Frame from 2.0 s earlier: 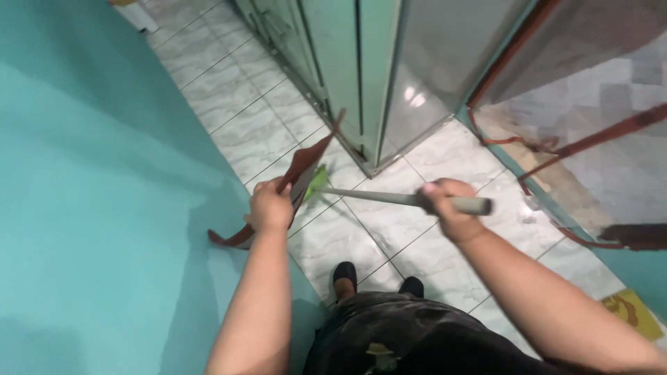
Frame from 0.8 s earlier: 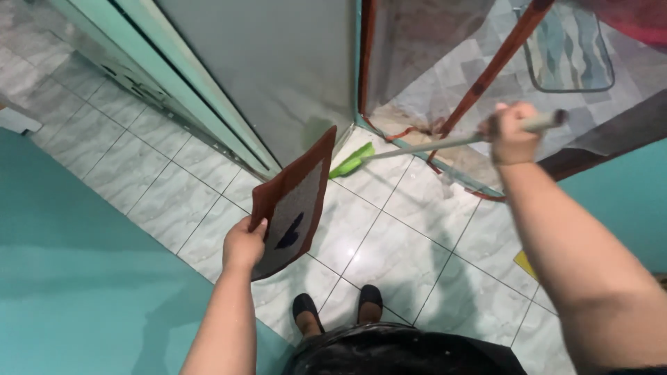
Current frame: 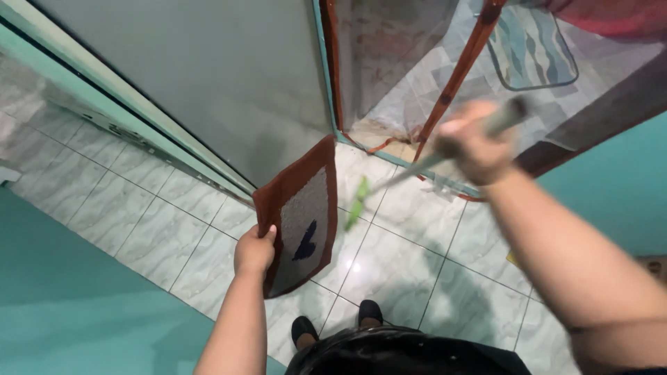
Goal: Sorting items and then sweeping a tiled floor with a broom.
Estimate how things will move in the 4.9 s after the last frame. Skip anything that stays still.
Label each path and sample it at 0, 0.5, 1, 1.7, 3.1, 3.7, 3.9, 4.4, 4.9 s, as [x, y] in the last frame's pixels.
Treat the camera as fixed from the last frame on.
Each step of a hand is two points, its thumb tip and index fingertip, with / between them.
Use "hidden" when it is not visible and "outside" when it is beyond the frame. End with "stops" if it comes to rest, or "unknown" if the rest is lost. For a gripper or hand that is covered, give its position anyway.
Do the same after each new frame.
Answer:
brown doormat with heart: [300, 219] [294, 227] [346, 188] [379, 212] [379, 212] hidden hidden hidden hidden
green broom with gray handle: [422, 165] [450, 152] [596, 243] outside outside outside outside outside outside
left hand: [274, 227]/[271, 227] [286, 223]/[287, 222] [298, 193]/[299, 197] [438, 205]/[436, 195] [587, 213]/[595, 212] outside outside outside outside
right hand: [453, 127]/[461, 139] [500, 125]/[501, 141] outside outside outside outside outside outside outside

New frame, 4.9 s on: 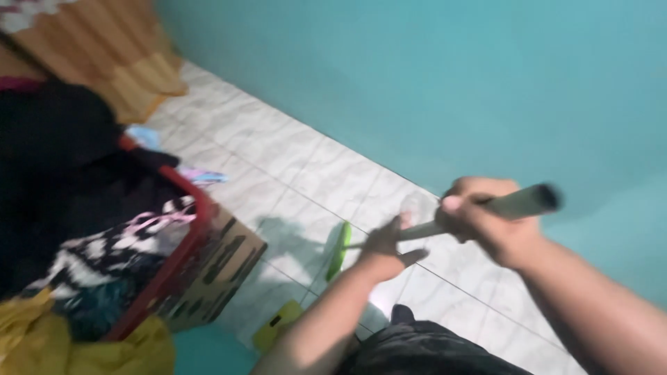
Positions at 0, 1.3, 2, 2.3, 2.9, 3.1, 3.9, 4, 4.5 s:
green broom with gray handle: [419, 231] outside outside outside outside outside outside outside outside
left hand: [418, 250]/[399, 219] [650, 281]/[658, 279] outside outside outside outside outside outside outside
right hand: [455, 200]/[466, 216] outside outside unknown

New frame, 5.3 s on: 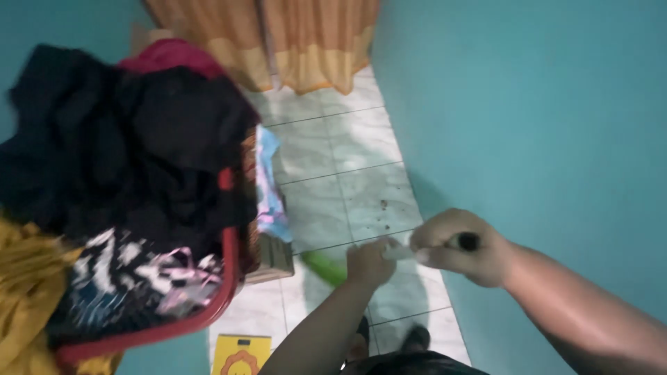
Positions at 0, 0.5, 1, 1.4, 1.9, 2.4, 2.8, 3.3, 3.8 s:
green broom with gray handle: [394, 253] [532, 208] [526, 172] [523, 99] [444, 39] outside outside outside outside
left hand: [391, 256]/[395, 251] [535, 228]/[528, 208] [511, 181]/[512, 173] [517, 121]/[524, 113] [447, 67]/[448, 62] outside outside outside outside
right hand: [421, 259]/[445, 265] outside [610, 179]/[617, 172] [646, 72]/[634, 76] outside/[491, 6] outside outside outside outside

